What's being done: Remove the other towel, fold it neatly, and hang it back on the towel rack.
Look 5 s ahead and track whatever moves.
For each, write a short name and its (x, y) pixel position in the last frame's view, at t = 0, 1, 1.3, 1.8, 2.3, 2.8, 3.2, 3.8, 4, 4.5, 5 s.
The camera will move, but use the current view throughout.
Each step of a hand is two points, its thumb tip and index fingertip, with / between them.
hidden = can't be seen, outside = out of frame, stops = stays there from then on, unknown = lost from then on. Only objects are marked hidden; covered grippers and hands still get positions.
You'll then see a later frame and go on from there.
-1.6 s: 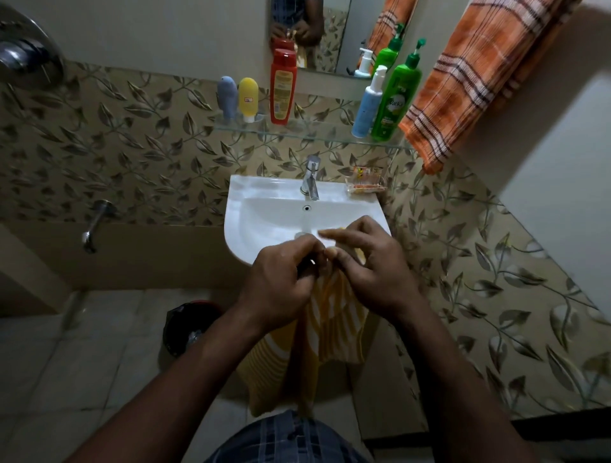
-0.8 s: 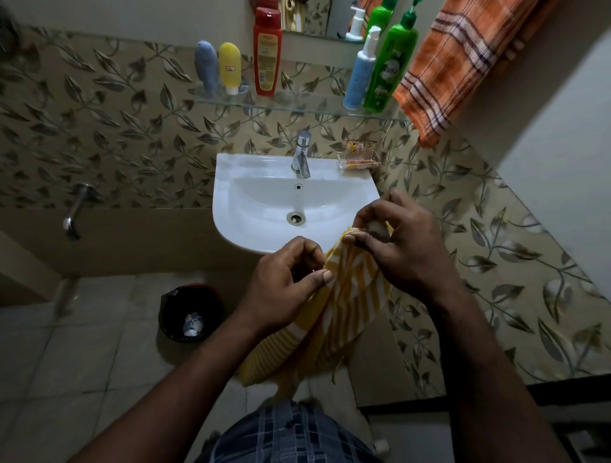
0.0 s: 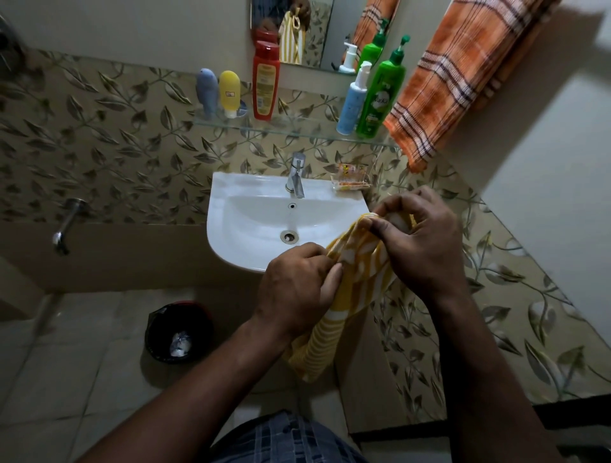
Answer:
yellow and white striped towel: (342, 296) (320, 315) (303, 334) (322, 318) (322, 322) (335, 312) (329, 309) (311, 306) (308, 309) (300, 327) (297, 333)
left hand: (339, 263)/(333, 270) (324, 249)/(324, 250) (324, 273)/(321, 265) (309, 291)/(311, 278) (328, 299)/(313, 306) (338, 289)/(327, 281) (316, 263)/(294, 276) (291, 245)/(276, 237) (298, 246)/(295, 244) (313, 259)/(310, 260) (313, 276)/(309, 260)
right hand: (367, 218)/(378, 212) (354, 239)/(360, 215) (322, 275)/(329, 271) (364, 230)/(373, 228) (372, 225)/(379, 224) (378, 208)/(386, 208) (387, 206)/(396, 208) (385, 201)/(394, 202) (381, 208)/(388, 202) (316, 269)/(322, 265) (332, 261)/(335, 256)

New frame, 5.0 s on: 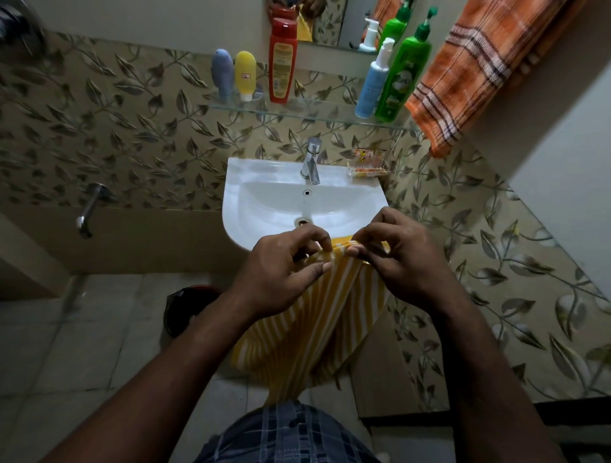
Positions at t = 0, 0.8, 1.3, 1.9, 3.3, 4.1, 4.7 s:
yellow and white striped towel: (313, 320) (346, 302) (345, 296) (369, 278) (346, 295) (310, 320) (317, 324)
left hand: (330, 263)/(327, 247) (332, 287)/(299, 293) (304, 273)/(273, 276) (280, 251)/(271, 259) (321, 246)/(338, 234) (330, 241)/(311, 230) (333, 236)/(326, 230)
right hand: (350, 248)/(354, 243) (391, 220)/(397, 219) (419, 203)/(425, 204) (443, 200)/(450, 201) (416, 226)/(415, 205) (342, 252)/(349, 242) (346, 249)/(353, 245)

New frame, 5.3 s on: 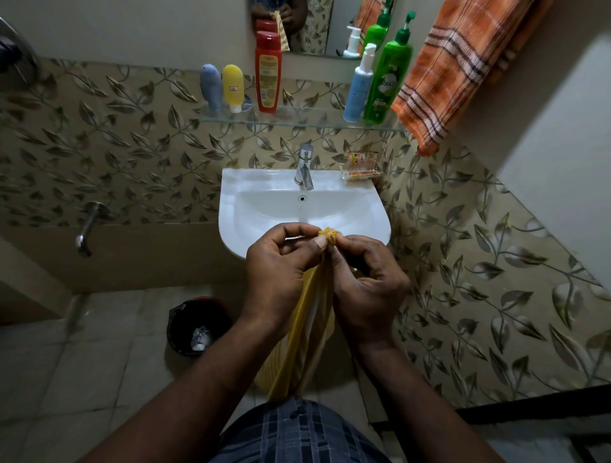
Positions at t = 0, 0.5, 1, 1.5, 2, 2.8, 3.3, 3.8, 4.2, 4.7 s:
yellow and white striped towel: (305, 325) (312, 330) (312, 315) (308, 323) (311, 315) (269, 230) (256, 238) (262, 253) (286, 264) (299, 271)
left hand: (321, 242)/(315, 233) (333, 239)/(326, 236) (318, 232)/(318, 224) (337, 233)/(324, 220) (307, 217)/(307, 205) unknown
right hand: (335, 246)/(343, 239) (340, 247)/(345, 239) (336, 238)/(341, 227) (334, 233)/(345, 220) (333, 265)/(332, 249) (343, 280)/(352, 260) (330, 287)/(328, 268) (360, 260)/(365, 262) (388, 232)/(397, 255) (390, 226)/(399, 237)

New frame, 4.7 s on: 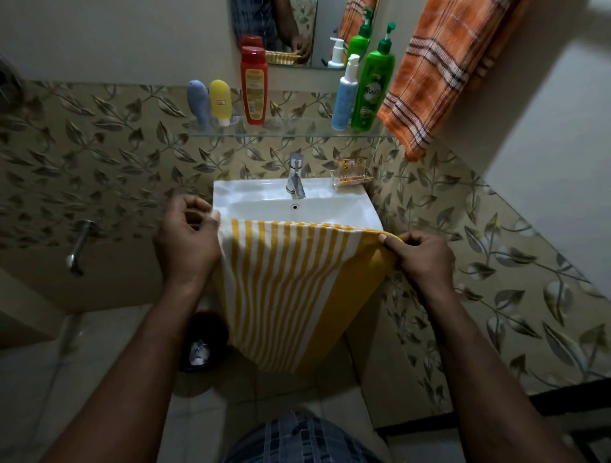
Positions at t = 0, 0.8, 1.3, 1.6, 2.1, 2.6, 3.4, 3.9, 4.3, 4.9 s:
yellow and white striped towel: (294, 286) (320, 350) (309, 336) (320, 312) (328, 319) (311, 287) (295, 281) (315, 278) (324, 253) (320, 226)
left hand: (213, 212)/(207, 209) (317, 287)/(319, 277) (336, 291)/(314, 270) (320, 274)/(311, 258) (317, 250)/(314, 240) (289, 236)/(286, 227) (283, 206)/(278, 197) (269, 202)/(271, 188) (277, 170)/(289, 169) (289, 126)/(292, 121)
right hand: (381, 236)/(391, 247) (330, 286)/(338, 278) (344, 291)/(343, 279) (348, 274)/(357, 268) (365, 295)/(360, 285) (363, 252)/(367, 245) (355, 246)/(362, 241) (359, 224)/(368, 220) (370, 198)/(389, 181) (387, 164)/(395, 146)

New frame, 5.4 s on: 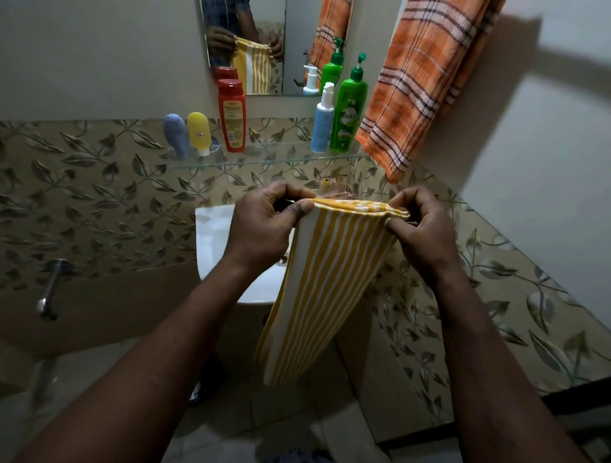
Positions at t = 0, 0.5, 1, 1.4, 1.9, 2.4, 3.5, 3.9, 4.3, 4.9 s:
yellow and white striped towel: (323, 279) (309, 303) (337, 317) (351, 297) (352, 295) (355, 307) (373, 292) (376, 289) (369, 297) (409, 307)
left hand: (307, 201)/(312, 195) (330, 209)/(312, 204) (329, 245)/(321, 234) (350, 249)/(347, 245) (355, 242)/(348, 237) (354, 255)/(349, 241) (355, 270)/(353, 265) (354, 271)/(346, 264) (358, 280)/(358, 272) (385, 279)/(384, 273)
right hand: (387, 216)/(392, 205) (328, 218)/(329, 209) (335, 222)/(332, 210) (370, 224)/(361, 201) (388, 217)/(376, 192) (379, 208)/(371, 189) (413, 211)/(399, 184) (430, 201)/(427, 184) (449, 212)/(449, 198) (466, 215)/(465, 198)

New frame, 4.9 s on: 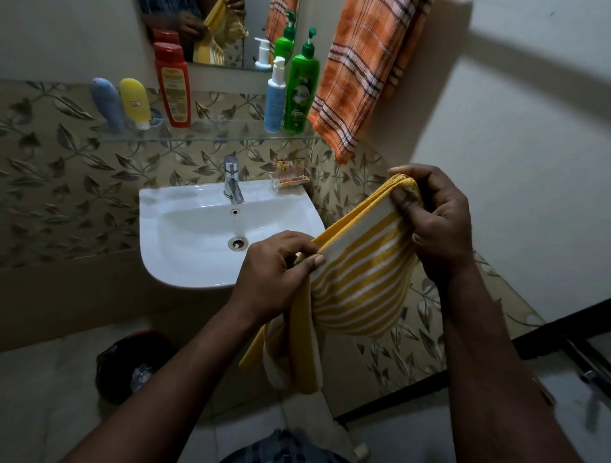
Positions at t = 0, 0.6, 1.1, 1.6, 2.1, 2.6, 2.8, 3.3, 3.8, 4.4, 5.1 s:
yellow and white striped towel: (342, 282) (364, 287) (365, 283) (366, 272) (360, 273) (355, 276) (345, 279) (325, 289) (282, 341) (308, 367) (337, 329)
left hand: (320, 256)/(320, 250) (356, 247)/(355, 233) (358, 236)/(362, 224) (368, 232)/(359, 231) (347, 233)/(354, 222) (345, 221)/(343, 221) (342, 229)/(344, 229) (328, 232)/(321, 236) (318, 276)/(331, 270) (319, 302)/(315, 286) (333, 291)/(338, 286)
right hand: (395, 192)/(393, 174) (402, 189)/(400, 164) (405, 188)/(401, 164) (410, 171)/(411, 150) (396, 168)/(394, 143) (392, 170)/(387, 142) (386, 179)/(378, 148) (381, 182)/(372, 151) (360, 257)/(341, 198) (317, 305)/(331, 308) (351, 275)/(354, 274)

